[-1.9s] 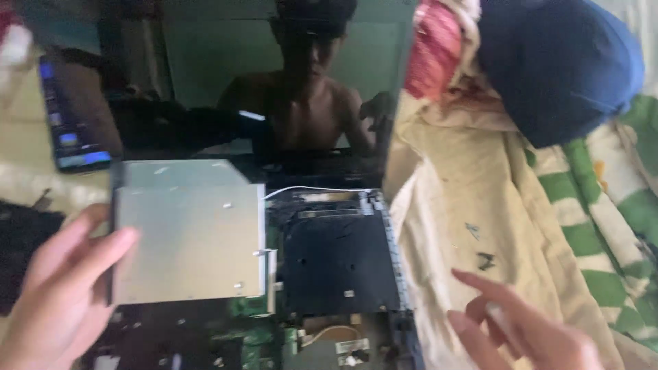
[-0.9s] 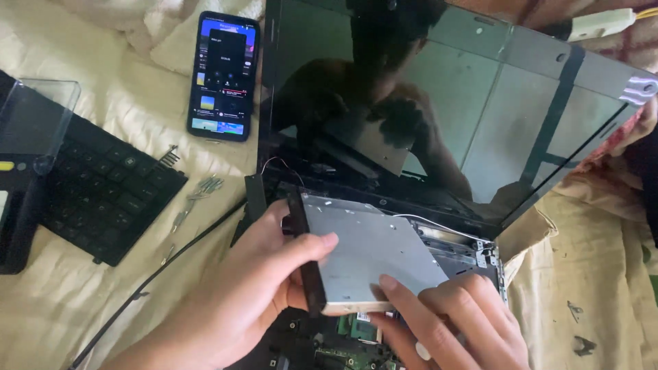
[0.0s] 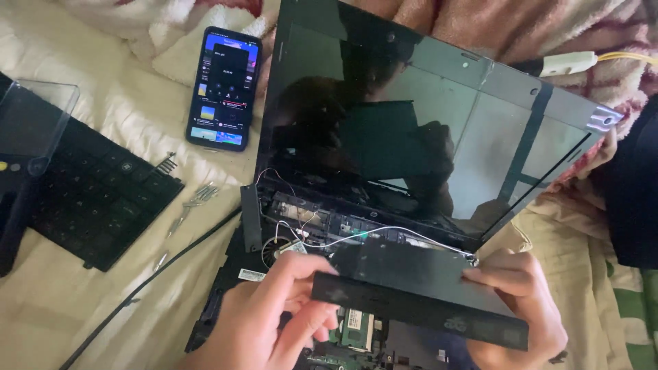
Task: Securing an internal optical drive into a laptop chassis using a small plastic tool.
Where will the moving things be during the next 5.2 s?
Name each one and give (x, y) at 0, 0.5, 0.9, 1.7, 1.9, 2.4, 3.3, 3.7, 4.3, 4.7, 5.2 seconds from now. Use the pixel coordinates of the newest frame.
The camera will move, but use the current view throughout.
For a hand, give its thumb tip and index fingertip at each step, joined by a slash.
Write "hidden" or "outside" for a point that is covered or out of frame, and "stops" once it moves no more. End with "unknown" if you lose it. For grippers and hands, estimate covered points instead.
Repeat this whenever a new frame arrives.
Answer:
silver optical drive: (416, 286) (399, 294) (370, 274) (370, 272) (360, 275) (363, 276) (352, 282) (355, 277) (355, 273) (387, 268) (335, 274)
small white screwdriver: (466, 329) (466, 322) (472, 317) (466, 316) (477, 323) (581, 311) (440, 318) (433, 318) (421, 318) (537, 288) (461, 297)
left hand: (334, 305)/(333, 275) (339, 319)/(318, 296) (321, 287)/(304, 253) (314, 274)/(336, 259) (322, 283)/(333, 251) (338, 301)/(325, 264) (345, 296)/(360, 267) (339, 294)/(352, 273) (340, 305)/(352, 285) (291, 287)/(325, 230) (323, 247)/(332, 228)
right hand: (463, 301)/(471, 270) (412, 299)/(418, 298) (413, 298)/(435, 257) (407, 283)/(413, 256) (410, 292)/(412, 263) (502, 251)/(464, 263) (369, 296)/(363, 278) (376, 296)/(367, 274) (374, 289)/(373, 265) (432, 260)/(436, 274) (436, 246)/(435, 261)

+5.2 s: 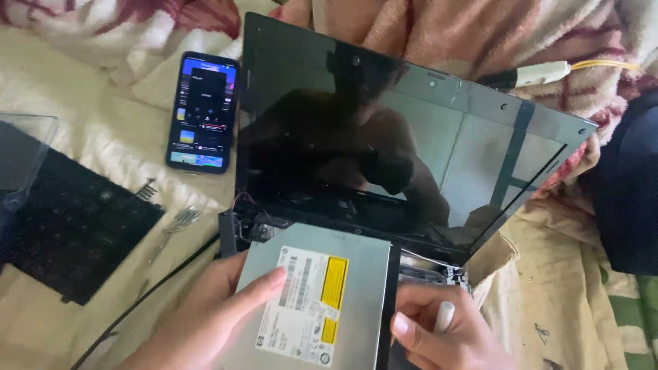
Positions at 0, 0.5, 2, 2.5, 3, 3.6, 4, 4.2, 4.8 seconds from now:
silver optical drive: (314, 300) (316, 296) (186, 240) (212, 279) (233, 310) (299, 328) (302, 325) (305, 324) (314, 323)
small white screwdriver: (443, 319) (454, 327) (530, 251) (550, 258) (533, 274) (468, 301) (437, 320) (444, 317) (439, 296)
left hand: (296, 275)/(310, 252) (309, 272)/(305, 214) (165, 237)/(158, 210) unknown
right hand: (417, 266)/(417, 281) (416, 259)/(413, 273) (486, 252)/(487, 271) (532, 251)/(548, 302) (553, 238)/(521, 271) (439, 284)/(425, 305) (439, 296)/(432, 308) (434, 310)/(430, 318) (430, 293)/(425, 287)

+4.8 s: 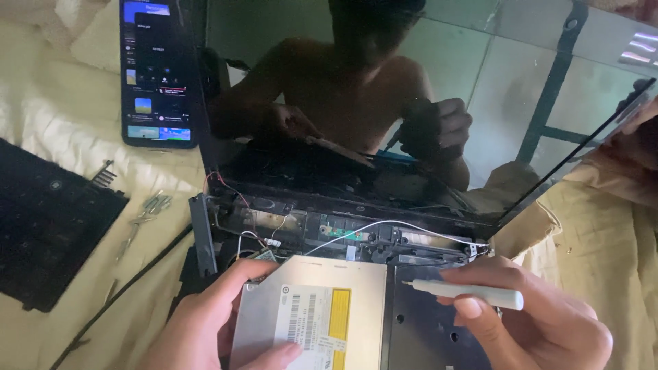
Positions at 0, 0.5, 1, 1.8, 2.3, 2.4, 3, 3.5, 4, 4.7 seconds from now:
silver optical drive: (314, 321) (300, 306) (307, 311) (318, 301) (311, 312) (324, 308) (354, 304) (329, 309) (320, 320) (307, 300)
small white screwdriver: (465, 294) (461, 340) (415, 329) (402, 348) (378, 355) hidden hidden hidden hidden (414, 349)
left hand: (312, 345)/(283, 279) (295, 327)/(270, 245) (309, 367)/(300, 270) outside/(339, 286) outside/(335, 291) outside/(332, 295) (389, 352)/(404, 344) (396, 353)/(409, 348) (401, 360)/(409, 352) (398, 356)/(393, 346)
right hand: (453, 292)/(446, 281) (429, 335)/(436, 331) (394, 330)/(403, 323) outside/(394, 346) outside outside/(395, 368) outside/(398, 337) (433, 369)/(405, 353) outside/(401, 357) outside/(420, 336)

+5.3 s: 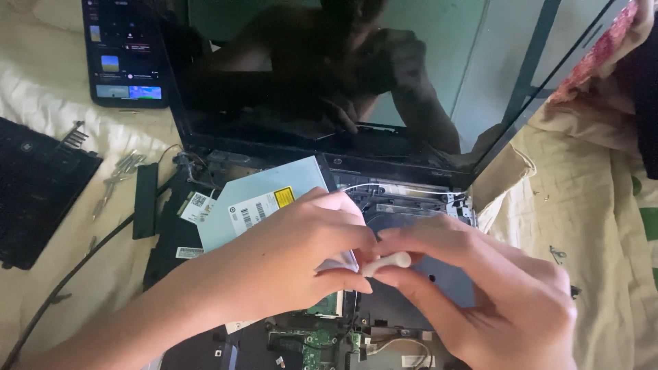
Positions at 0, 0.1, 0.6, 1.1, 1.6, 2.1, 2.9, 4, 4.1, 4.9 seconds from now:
silver optical drive: (267, 211) (265, 210) (275, 210) (307, 203) (286, 211) (338, 235) (338, 235) (183, 245) (196, 239) (212, 231)
small white screwdriver: (387, 263) (384, 268) (386, 267) (408, 272) (431, 278) outside outside (266, 317) (266, 313) (272, 323)
left hand: (365, 289)/(372, 274) (353, 280)/(385, 266) (350, 272)/(373, 279) (348, 266)/(375, 261) (360, 273)/(350, 279) (492, 270)/(507, 295) (480, 248)/(448, 256) (201, 315)/(238, 309) (205, 315)/(238, 307) (238, 326)/(246, 334)
right hand: (383, 266)/(385, 246) (395, 270)/(373, 238) (373, 282)/(377, 253) (403, 273)/(380, 263) (495, 273)/(486, 290) outside outside (282, 334)/(285, 302) (279, 336)/(283, 304) outside/(250, 349)

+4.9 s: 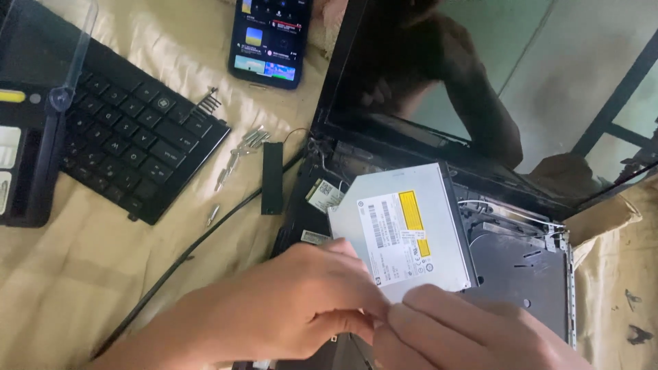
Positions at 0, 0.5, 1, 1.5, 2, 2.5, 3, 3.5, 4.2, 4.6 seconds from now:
silver optical drive: (401, 234) (396, 235) (388, 237) (384, 236) (377, 230) (376, 234) (368, 233) (367, 234) stops
small white screwdriver: (387, 326) (389, 332) (382, 335) (402, 338) (418, 341) (413, 341) (430, 341) (430, 345) (429, 351) (422, 337)
left hand: (380, 326)/(386, 335) (377, 326)/(384, 329) (377, 332)/(375, 331) (366, 319)/(383, 344) (367, 320)/(390, 335) (353, 316)/(387, 335) (370, 326)/(362, 341) (382, 325)/(386, 336) (379, 325)/(387, 342) (380, 343)/(393, 324)
right hand: outside/(375, 349) (376, 360)/(414, 352) outside/(401, 353) outside/(415, 367) (403, 368)/outside outside outside/(456, 354) outside/(412, 345) (409, 348)/outside outside/(439, 363)

